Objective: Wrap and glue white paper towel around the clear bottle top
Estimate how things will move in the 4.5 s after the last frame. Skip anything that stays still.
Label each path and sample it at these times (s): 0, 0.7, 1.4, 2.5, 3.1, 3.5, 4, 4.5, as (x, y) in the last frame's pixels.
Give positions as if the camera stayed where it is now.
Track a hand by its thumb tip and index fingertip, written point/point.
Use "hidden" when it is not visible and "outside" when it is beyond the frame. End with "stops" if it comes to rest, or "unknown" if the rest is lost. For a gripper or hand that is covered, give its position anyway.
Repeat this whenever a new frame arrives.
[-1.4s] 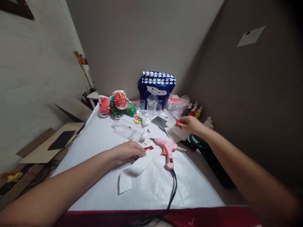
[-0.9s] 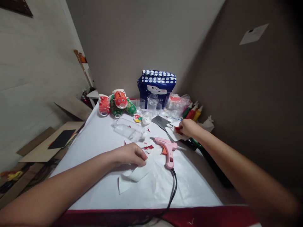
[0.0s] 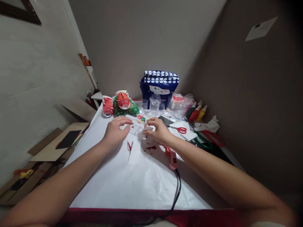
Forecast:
white paper towel strip: (138, 129) (134, 132) (146, 164) (169, 166) (160, 162) (161, 161) (162, 167) (162, 165)
clear plastic bottle: (134, 127) (130, 129) (128, 171) (137, 164) (133, 184) (135, 184) (139, 185) (150, 168)
left hand: (131, 126)/(134, 124) (128, 124)/(129, 120) (143, 162)/(147, 153) (146, 168)/(157, 136) (162, 160)/(165, 152) (162, 162)/(161, 144) (163, 175)/(149, 135) (167, 175)/(152, 133)
right hand: (142, 128)/(143, 124) (135, 137)/(134, 131) (149, 149)/(149, 156) (160, 144)/(166, 142) (153, 150)/(156, 148) (164, 136)/(162, 133) (157, 154)/(156, 139) (157, 153)/(156, 141)

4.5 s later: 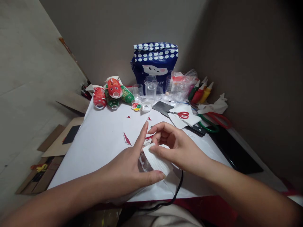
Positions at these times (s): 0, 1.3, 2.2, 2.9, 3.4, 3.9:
white paper towel strip: (158, 162) (147, 147) (151, 144) (152, 144) (146, 164) (156, 182)
clear plastic bottle: (143, 166) (137, 158) (138, 161) (133, 136) (129, 138) (129, 138)
left hand: (164, 173)/(145, 123) (149, 155)/(131, 115) (143, 145)/(121, 111) (131, 122)/(132, 117) (120, 115)/(122, 114) (112, 111)/(114, 110)
right hand: (150, 149)/(149, 134) (155, 157)/(169, 153) (159, 140)/(160, 128) (155, 147)/(158, 155) (155, 169)/(155, 175) (150, 172)/(163, 182)

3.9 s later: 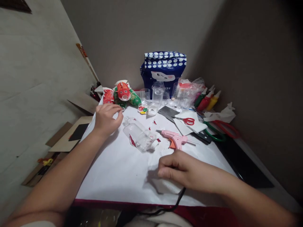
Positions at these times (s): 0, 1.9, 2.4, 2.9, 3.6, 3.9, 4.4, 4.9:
white paper towel strip: (161, 183) (157, 214) outside (140, 181) (137, 159) (136, 156) (137, 154) (139, 153)
right hand: (156, 173)/(168, 184) (154, 225)/(153, 222) (164, 226)/outside (144, 174)/(143, 167) (157, 144)/(158, 143) (157, 142)/(158, 143) (157, 142)/(155, 144) (156, 142)/(152, 144)

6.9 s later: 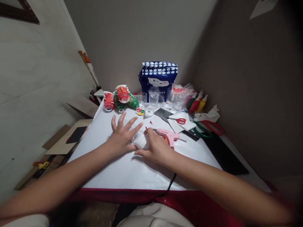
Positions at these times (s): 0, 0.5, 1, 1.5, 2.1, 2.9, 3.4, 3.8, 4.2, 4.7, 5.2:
white paper towel strip: (140, 141) (148, 139) (160, 151) (154, 136) (157, 138) (156, 139) (156, 140) (154, 155) (155, 160) (155, 152) (156, 154)
clear plastic bottle: (137, 137) (138, 145) (150, 172) (150, 137) (154, 125) (156, 124) (157, 125) (161, 138) (161, 149) (161, 126) (160, 131)
left hand: (137, 143)/(142, 125) (141, 149)/(149, 124) (172, 166)/(177, 155) (164, 145)/(162, 138) (163, 138)/(165, 135) (168, 139)/(163, 139) (168, 141)/(162, 140) (165, 168)/(170, 144) (168, 166)/(170, 140) (165, 158)/(152, 127) (167, 169)/(150, 124)
right hand: (137, 152)/(144, 136) (146, 149)/(148, 132) (169, 166)/(153, 142) (160, 140)/(166, 136) (163, 140)/(167, 143) (164, 145)/(168, 145) (162, 145)/(168, 146) (163, 142)/(158, 131) (160, 143)/(155, 138) (162, 139)/(156, 141) (162, 142)/(152, 142)

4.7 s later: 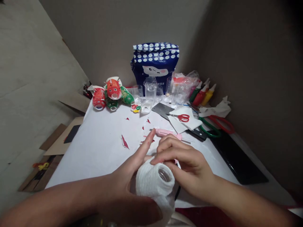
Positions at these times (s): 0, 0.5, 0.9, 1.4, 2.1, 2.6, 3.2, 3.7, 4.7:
white paper towel strip: (151, 183) (152, 187) (152, 183) (152, 180) (151, 173) (145, 160) (148, 158) (151, 160) (152, 163)
clear plastic bottle: (151, 195) (151, 199) (151, 195) (149, 193) (147, 184) (130, 192) (132, 189) (134, 192) (134, 193)
left hand: (165, 213)/(147, 133) outside/(145, 131) (173, 224)/(145, 133) (168, 214)/(145, 131) (166, 196)/(142, 131) (153, 176)/(156, 136) (163, 175)/(150, 127) (164, 180)/(158, 134) (164, 178)/(158, 137)
right hand: (161, 160)/(152, 167) (160, 162)/(145, 168) (160, 161)/(143, 168) (159, 159)/(149, 159) (162, 158)/(151, 160) (153, 186)/(168, 168) (161, 164)/(168, 171) (163, 164)/(171, 170) (159, 170)/(173, 176)

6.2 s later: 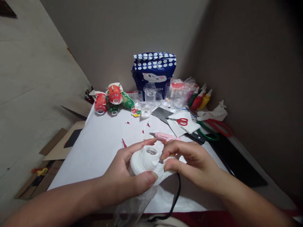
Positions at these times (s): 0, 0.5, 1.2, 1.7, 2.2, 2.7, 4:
white paper towel strip: (148, 163) (147, 165) (148, 169) (148, 174) (149, 173) (145, 177) (144, 189)
clear plastic bottle: (136, 197) (136, 199) (136, 202) (140, 194) (142, 191) (139, 193) (144, 197)
left hand: (158, 174)/(156, 141) (157, 177)/(156, 142) (163, 199)/(160, 141) (164, 196)/(145, 131) (166, 194)/(144, 130) (157, 198)/(143, 130) (155, 217)/(145, 131)
right hand: (162, 162)/(164, 163) (163, 163)/(161, 161) (163, 166)/(166, 168) (173, 166)/(163, 144) (158, 187)/(149, 154) (158, 186)/(160, 160) (162, 173)/(163, 176)

